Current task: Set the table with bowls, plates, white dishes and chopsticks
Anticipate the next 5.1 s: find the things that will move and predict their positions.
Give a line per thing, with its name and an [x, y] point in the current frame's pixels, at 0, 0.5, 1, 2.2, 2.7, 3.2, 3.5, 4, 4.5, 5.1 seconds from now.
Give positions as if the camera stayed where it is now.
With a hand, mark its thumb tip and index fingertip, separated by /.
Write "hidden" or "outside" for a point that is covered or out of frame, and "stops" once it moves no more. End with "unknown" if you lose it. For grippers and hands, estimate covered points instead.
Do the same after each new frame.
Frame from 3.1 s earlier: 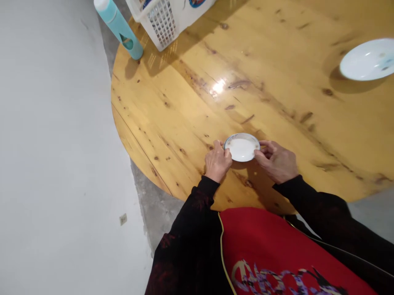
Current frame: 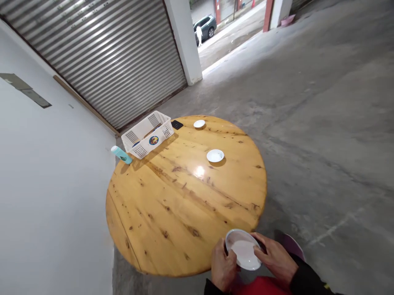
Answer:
small white dish: [244, 251] [339, 201] [316, 180] [223, 159] [222, 162] [234, 142] [236, 134] [226, 123] [209, 120] [205, 125]
left hand: [236, 251]/[238, 248] [318, 206]/[319, 206] [302, 186]/[307, 185] [222, 164]/[217, 165] [220, 164]/[222, 166] [232, 144]/[235, 146] [233, 137]/[238, 137] [223, 125]/[227, 125] [208, 121]/[210, 121] [206, 125]/[205, 127]

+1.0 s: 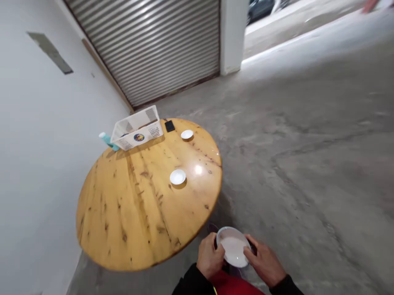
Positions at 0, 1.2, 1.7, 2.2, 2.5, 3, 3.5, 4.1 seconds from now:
small white dish: [234, 247] [185, 182] [182, 185] [200, 170] [207, 163] [205, 147] [196, 134] [192, 137]
left hand: [219, 246]/[223, 247] [178, 187]/[176, 186] [177, 186]/[180, 188] [196, 173]/[198, 175] [200, 166]/[204, 168] [199, 148]/[203, 150] [193, 136]/[195, 136] [191, 139]/[190, 141]
right hand: [242, 241]/[234, 236] [189, 179]/[187, 177] [187, 181]/[188, 182] [203, 166]/[202, 169] [210, 160]/[209, 164] [207, 144]/[208, 148] [197, 132]/[194, 135] [193, 134]/[190, 137]

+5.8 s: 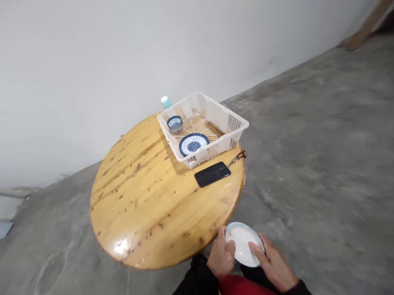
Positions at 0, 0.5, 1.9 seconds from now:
small white dish: [244, 244] [271, 215] [195, 119]
left hand: [236, 241]/[234, 232] [260, 213]/[255, 209] [198, 119]/[195, 119]

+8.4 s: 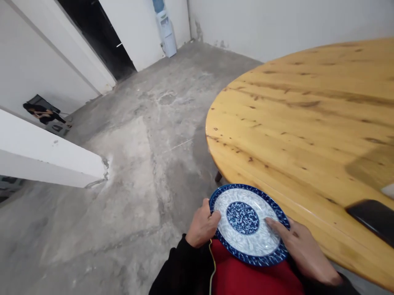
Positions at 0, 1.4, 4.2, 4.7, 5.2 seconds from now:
large blue-and-white plate: [247, 223] [235, 128] [323, 64] [268, 130] [267, 139]
left hand: [214, 210]/[214, 210] [228, 117]/[231, 120] [309, 51]/[321, 46] [266, 115]/[279, 117] [264, 122]/[278, 126]
right hand: [263, 219]/[268, 226] [247, 131]/[244, 138] [317, 89]/[321, 87] [260, 144]/[264, 150] [258, 152]/[263, 158]

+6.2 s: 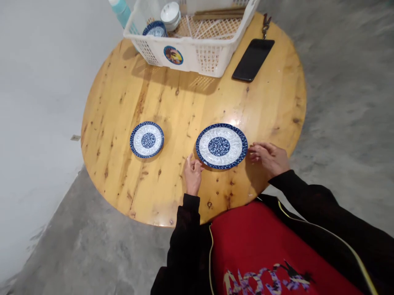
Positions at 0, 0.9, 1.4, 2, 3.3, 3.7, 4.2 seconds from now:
right hand: [256, 145]/[254, 147] [237, 156]/[238, 155] [234, 156]/[236, 155] [233, 156]/[235, 157] [257, 256]/[250, 247] [214, 254]/[211, 250] [185, 264]/[184, 256]

